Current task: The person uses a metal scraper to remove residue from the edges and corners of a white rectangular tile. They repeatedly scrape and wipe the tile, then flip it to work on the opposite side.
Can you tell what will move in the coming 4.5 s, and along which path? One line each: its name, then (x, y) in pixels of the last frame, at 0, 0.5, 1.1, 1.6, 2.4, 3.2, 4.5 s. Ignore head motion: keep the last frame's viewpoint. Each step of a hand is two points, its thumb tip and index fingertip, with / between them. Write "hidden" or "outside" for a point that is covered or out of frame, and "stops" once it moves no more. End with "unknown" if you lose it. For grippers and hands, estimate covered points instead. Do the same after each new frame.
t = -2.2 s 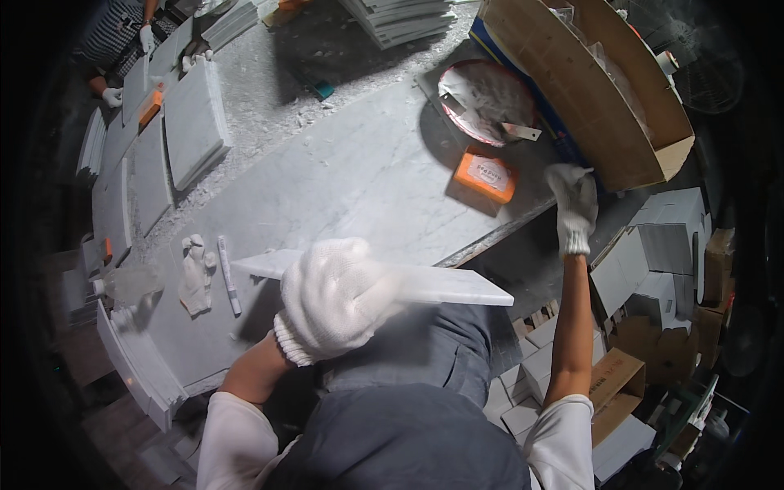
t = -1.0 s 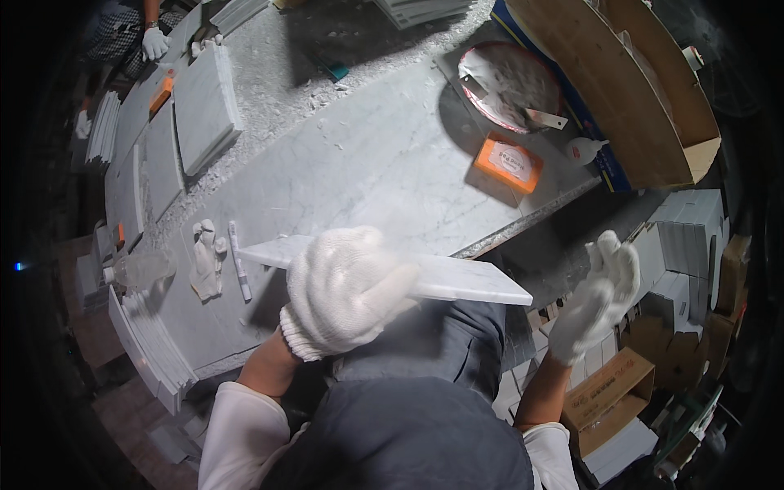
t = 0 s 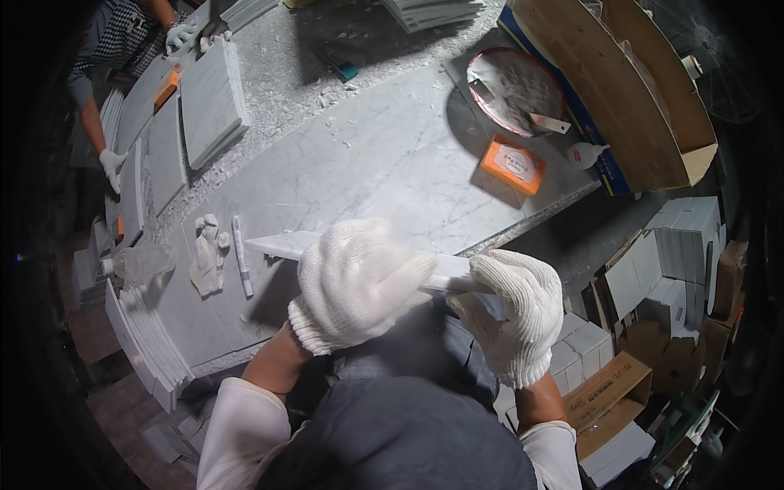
flat metal scraper blade: (481, 92) (481, 92) (481, 92) (484, 89) (561, 142) (589, 252) (535, 251)
left hand: (414, 294)/(421, 260) (417, 299)/(420, 261) (421, 297)/(415, 264) (426, 289)/(421, 257) (424, 289)/(420, 259) (425, 293)/(421, 254) (399, 299)/(410, 276)
right hand: (458, 297)/(477, 264) (458, 301)/(486, 257) (576, 204)/(602, 166) (497, 104)/(488, 81) (585, 162)/(584, 133) (576, 276)/(573, 255) (533, 280)/(540, 268)

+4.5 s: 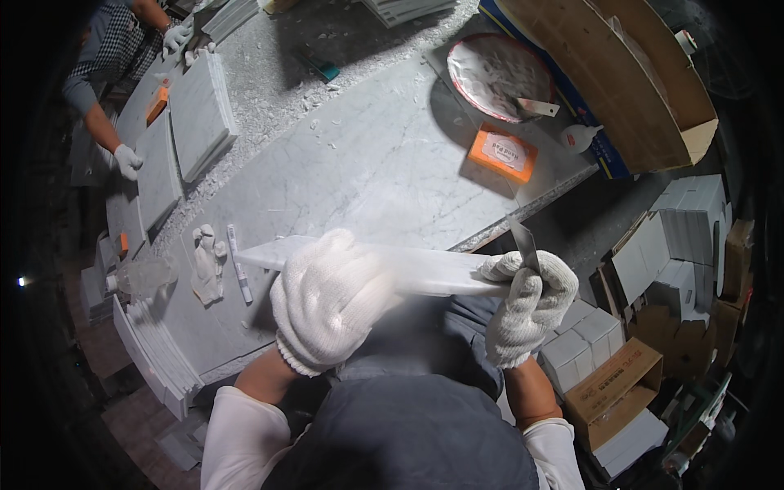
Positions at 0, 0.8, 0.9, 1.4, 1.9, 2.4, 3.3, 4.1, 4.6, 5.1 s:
white rectangular marble tile: (382, 268) (382, 271) (382, 271) (383, 270) (383, 268) (383, 265) (378, 268) (384, 271) (383, 290) (381, 282)
flat metal scraper blade: (524, 244) (524, 240) (524, 239) (525, 224) (526, 221) (526, 220) (524, 218) (567, 231) (527, 258) (514, 268)
dark metal scraper blade: hidden hidden hidden hidden (420, 295) (398, 325) (368, 85) (362, 98) stops
left hand: (387, 300)/(393, 277) (385, 303)/(395, 287) (386, 304)/(396, 288) (389, 302)/(398, 282) (391, 306)/(397, 294) (365, 309)/(363, 299) (335, 111)/(329, 99) (347, 283)/(345, 255) (345, 311)/(352, 287) (337, 294)/(345, 271)
right hand: (526, 273)/(534, 260) (529, 275)/(515, 260) (532, 269)/(509, 261) (530, 264)/(517, 250) (536, 260)/(516, 248) (533, 260)/(528, 244) (522, 253)/(529, 233) (556, 251)/(554, 232) (532, 274)/(528, 255) (533, 270)/(522, 251)

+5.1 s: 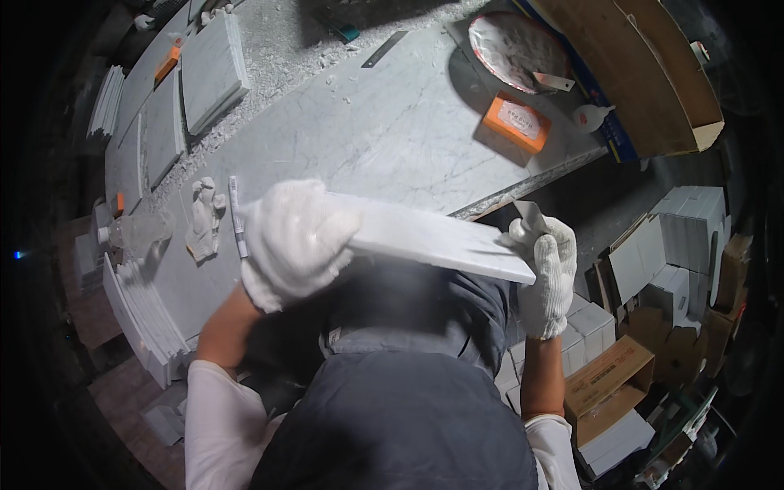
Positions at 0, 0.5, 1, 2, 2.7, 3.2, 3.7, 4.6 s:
white rectangular marble tile: (390, 233) (417, 196) (416, 214) (415, 217) (416, 217) (415, 217) (418, 214) (421, 211)
flat metal scraper blade: (532, 219) (528, 242) (532, 233) (465, 211) (458, 207) (461, 215) (505, 249) hidden
left hand: (340, 245)/(354, 217) (410, 153)/(408, 146) (473, 177)/(455, 171) (473, 175)/(456, 168) (474, 175)/(457, 169) (476, 174)/(458, 170) (478, 173)/(458, 172) (469, 173)/(454, 173)
right hand: (545, 234)/(532, 216) (527, 264)/(514, 258) (533, 250)/(527, 247) (498, 218)/(480, 204) (499, 226)/(480, 206) (499, 236)/(478, 216) (536, 256)/(528, 232) (557, 229)/(562, 216)

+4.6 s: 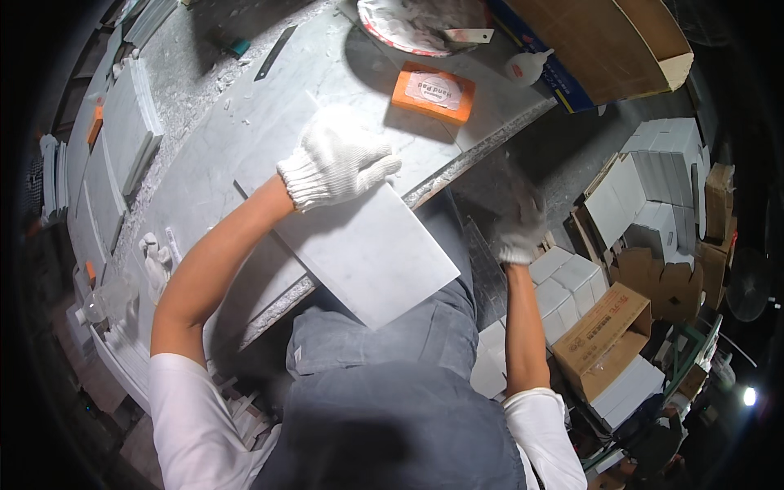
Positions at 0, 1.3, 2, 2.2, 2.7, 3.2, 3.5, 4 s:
white rectangular marble tile: (347, 219) (273, 242) (268, 258) (267, 256) (272, 254) (276, 250) (282, 241) (276, 249)
flat metal scraper blade: hidden (354, 236) (310, 319) (305, 319) (305, 306) (310, 325) (338, 348) hidden
left hand: (391, 165)/(375, 168) (266, 195)/(270, 202) (254, 209)/(258, 217) (257, 211)/(261, 218) (262, 205)/(262, 209) (268, 204)/(267, 206) (273, 205)/(282, 194) (276, 217)/(275, 202)
right hand: (515, 196)/(519, 181) (387, 258)/(375, 229) (352, 314)/(326, 290) (352, 316)/(327, 294) (348, 296)/(325, 273) (345, 307)/(318, 286) (381, 314)/(356, 302) (429, 301)/(423, 283)

